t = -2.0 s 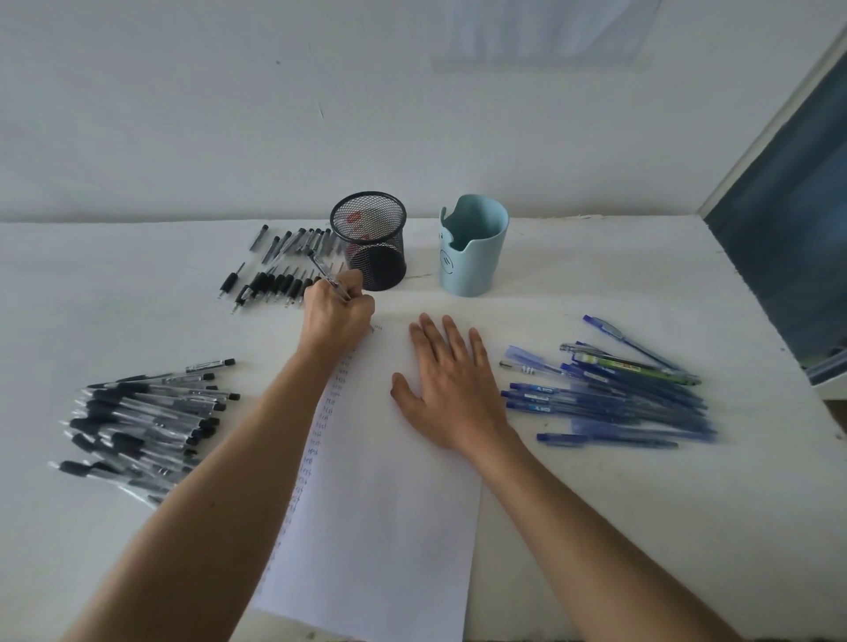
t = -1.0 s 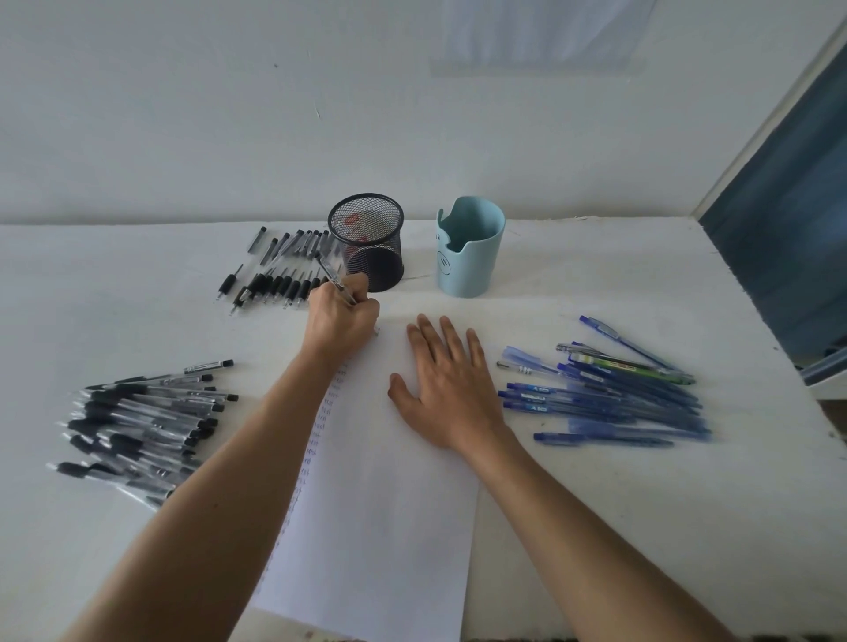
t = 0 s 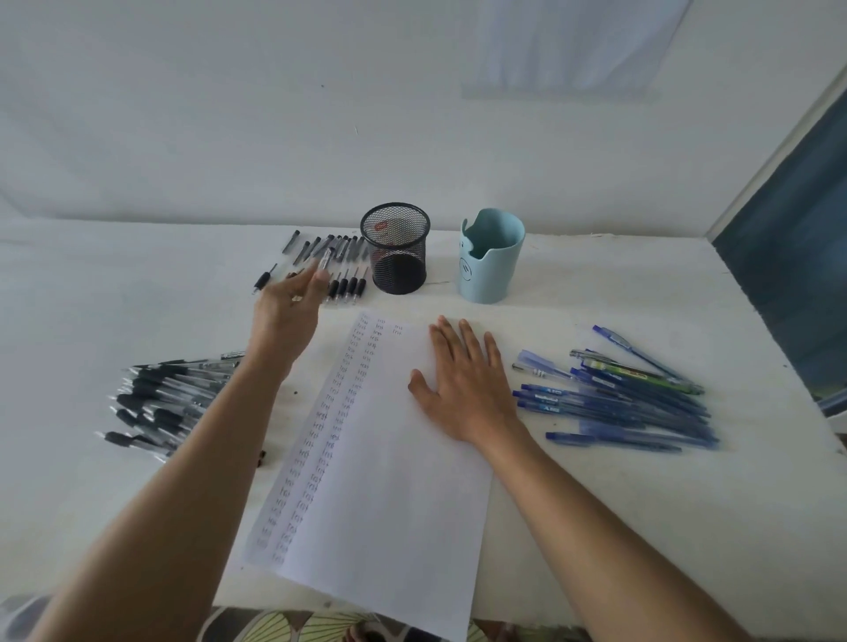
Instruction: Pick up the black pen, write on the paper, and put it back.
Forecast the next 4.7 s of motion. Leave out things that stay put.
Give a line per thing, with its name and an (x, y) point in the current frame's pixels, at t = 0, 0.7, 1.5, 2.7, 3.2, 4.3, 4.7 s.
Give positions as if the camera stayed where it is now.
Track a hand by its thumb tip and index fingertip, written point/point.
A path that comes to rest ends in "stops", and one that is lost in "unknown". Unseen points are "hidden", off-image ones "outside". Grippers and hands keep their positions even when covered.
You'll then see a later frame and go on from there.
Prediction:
black pen with clear barrel: (312, 279) (314, 257) hidden hidden hidden hidden hidden
black pen with clear barrel: hidden hidden hidden (318, 302) (355, 292) (361, 296) (362, 295)
left hand: (322, 268)/(319, 262) (312, 264)/(313, 261) (244, 365)/(244, 354) (339, 268)/(373, 281) (388, 302)/(381, 301) (371, 316)/(366, 313) (373, 316)/(367, 313)

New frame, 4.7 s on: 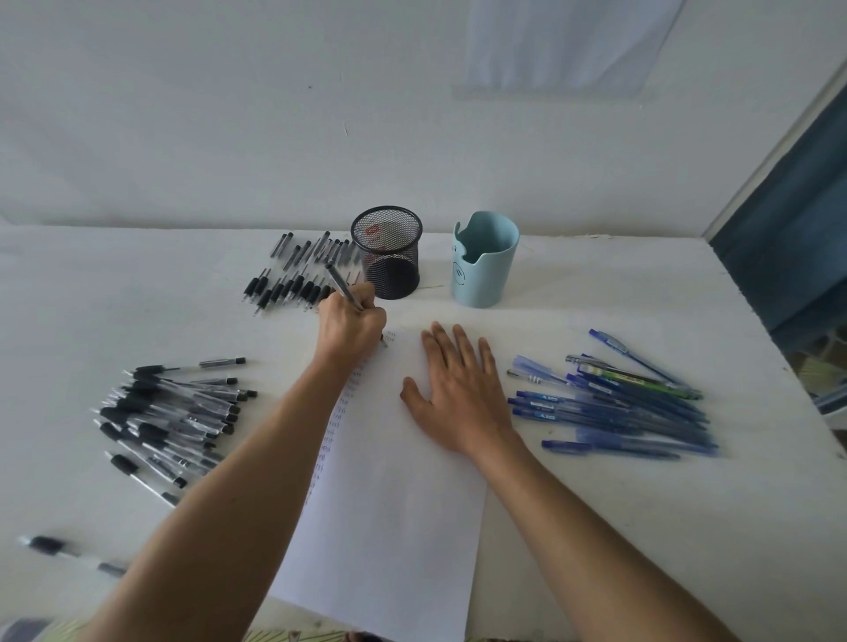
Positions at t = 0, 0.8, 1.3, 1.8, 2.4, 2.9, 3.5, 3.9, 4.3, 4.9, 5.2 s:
black pen with clear barrel: (353, 302) (304, 305) (302, 287) (287, 264) hidden hidden hidden hidden hidden hidden hidden
black pen with clear barrel: (187, 365) (187, 365) (187, 365) (187, 365) (187, 365) (208, 367) (287, 288) (308, 326) (334, 298) (345, 299) (349, 301)
left hand: (365, 323)/(359, 320) (322, 299)/(325, 286) (316, 286)/(311, 306) (278, 280)/(287, 262) (260, 298)/(275, 306) (222, 364)/(235, 351) (292, 280)/(307, 269) (310, 281)/(338, 285) (312, 269)/(363, 277) (370, 312)/(361, 313) (365, 325)/(352, 319)

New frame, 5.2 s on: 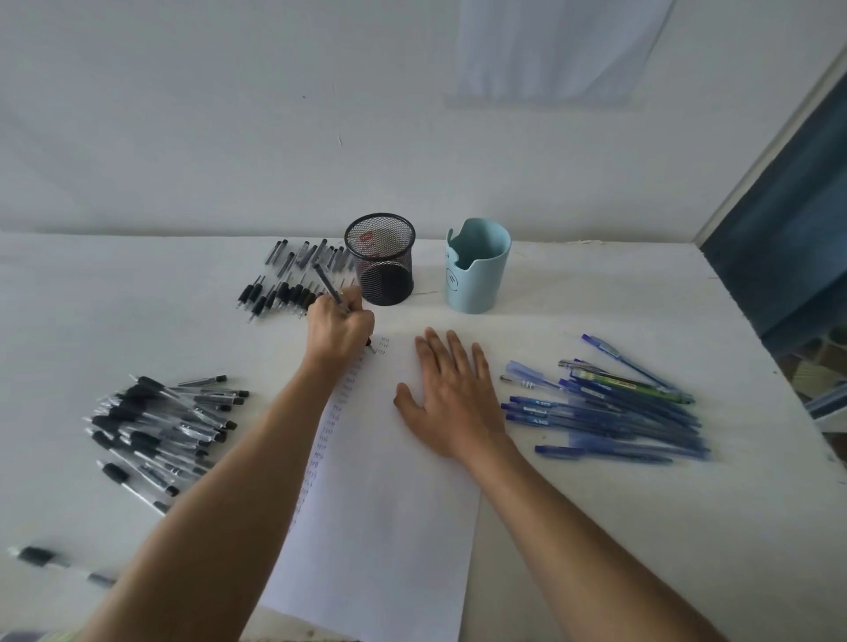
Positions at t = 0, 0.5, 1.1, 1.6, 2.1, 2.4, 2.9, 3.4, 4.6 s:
black pen with clear barrel: (343, 307) (346, 308) (351, 310) (352, 310) (318, 314) (302, 326) (256, 271) hidden hidden
left hand: (359, 331)/(345, 325) (359, 329)/(347, 324) (362, 330)/(355, 326) (365, 329)/(355, 327) (316, 278)/(327, 289) (304, 293)/(320, 291) (248, 291)/(263, 283) (261, 329)/(263, 335) (253, 320)/(259, 307)

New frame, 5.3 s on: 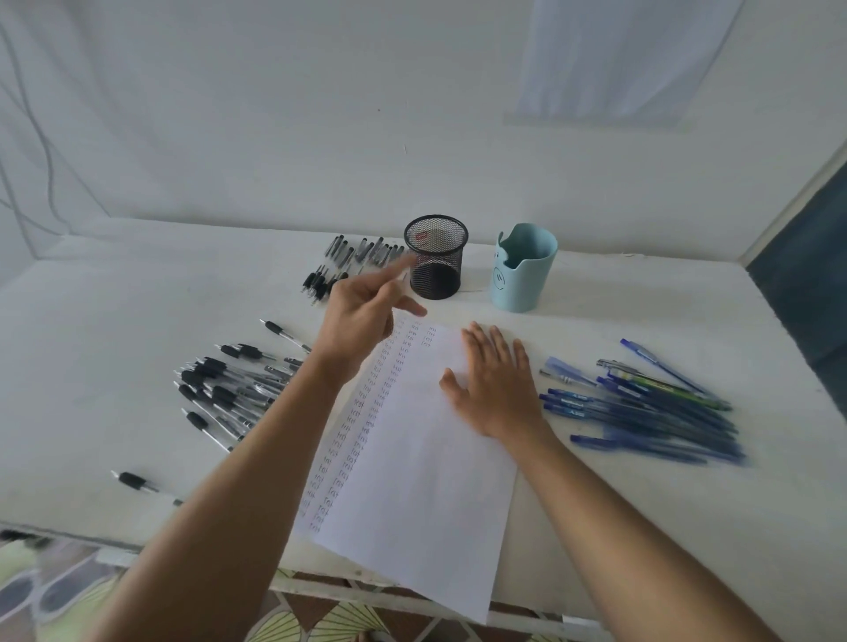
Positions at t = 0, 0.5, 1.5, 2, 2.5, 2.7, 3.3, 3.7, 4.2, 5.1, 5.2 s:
black pen with clear barrel: (368, 291) (380, 299) (393, 305) (395, 306) (395, 306) (399, 307) (393, 307) (373, 298) (360, 264) hidden hidden
left hand: (400, 281)/(414, 257) (362, 265)/(410, 286) (403, 327)/(397, 319) (403, 327)/(397, 319) (405, 328)/(398, 321) (405, 329)/(400, 321) (405, 325)/(402, 323) (376, 269)/(388, 280) (360, 273)/(375, 284) (280, 343)/(310, 320) (279, 345)/(302, 325)

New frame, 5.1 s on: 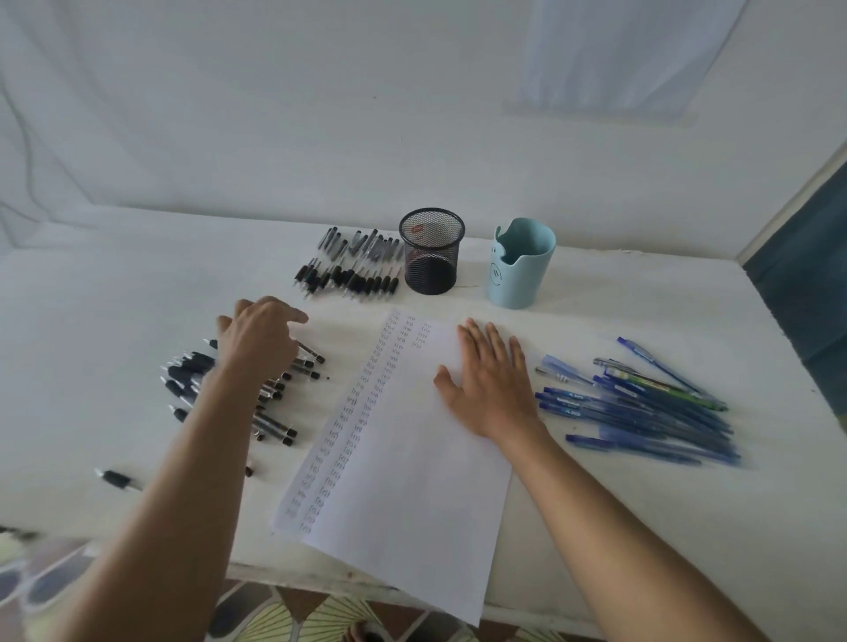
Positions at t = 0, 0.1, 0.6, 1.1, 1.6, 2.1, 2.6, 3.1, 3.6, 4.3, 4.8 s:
black pen with clear barrel: (299, 345) (294, 339) (369, 311) (392, 320) (373, 302) (390, 302) (392, 304) (396, 305) (398, 307) (355, 275) (326, 251)
left hand: (271, 338)/(302, 314) (269, 340)/(294, 319) (369, 312)/(380, 315) (434, 324)/(410, 339) (410, 298)/(399, 302) (397, 329)/(390, 324) (397, 332)/(390, 325) (399, 331)/(392, 326) (399, 331)/(395, 328) (360, 274)/(359, 299) (315, 277)/(322, 251)

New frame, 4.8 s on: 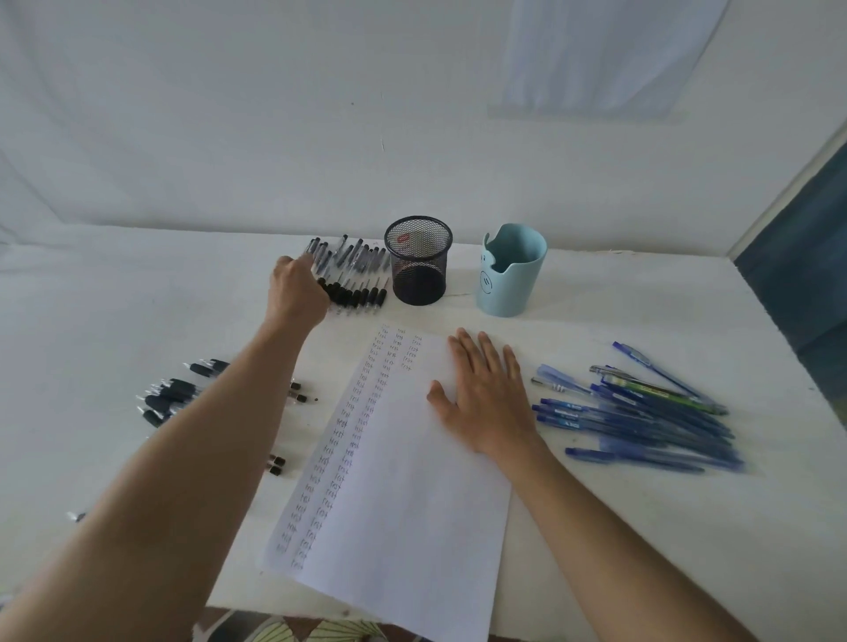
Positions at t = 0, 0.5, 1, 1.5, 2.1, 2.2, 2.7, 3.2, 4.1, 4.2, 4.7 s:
black pen with clear barrel: (257, 377) (260, 378) (262, 379) (314, 340) (360, 322) (368, 314) (364, 326) (376, 325) (379, 330) (377, 329) (355, 323)
left hand: (299, 292)/(306, 264) (292, 342)/(308, 340) (292, 379)/(304, 368) (349, 326)/(342, 342) (375, 286)/(401, 281) (379, 281)/(413, 308) (394, 342)/(382, 346) (379, 348)/(379, 345) (387, 351)/(379, 348) (388, 351)/(380, 348) (376, 344)/(372, 341)

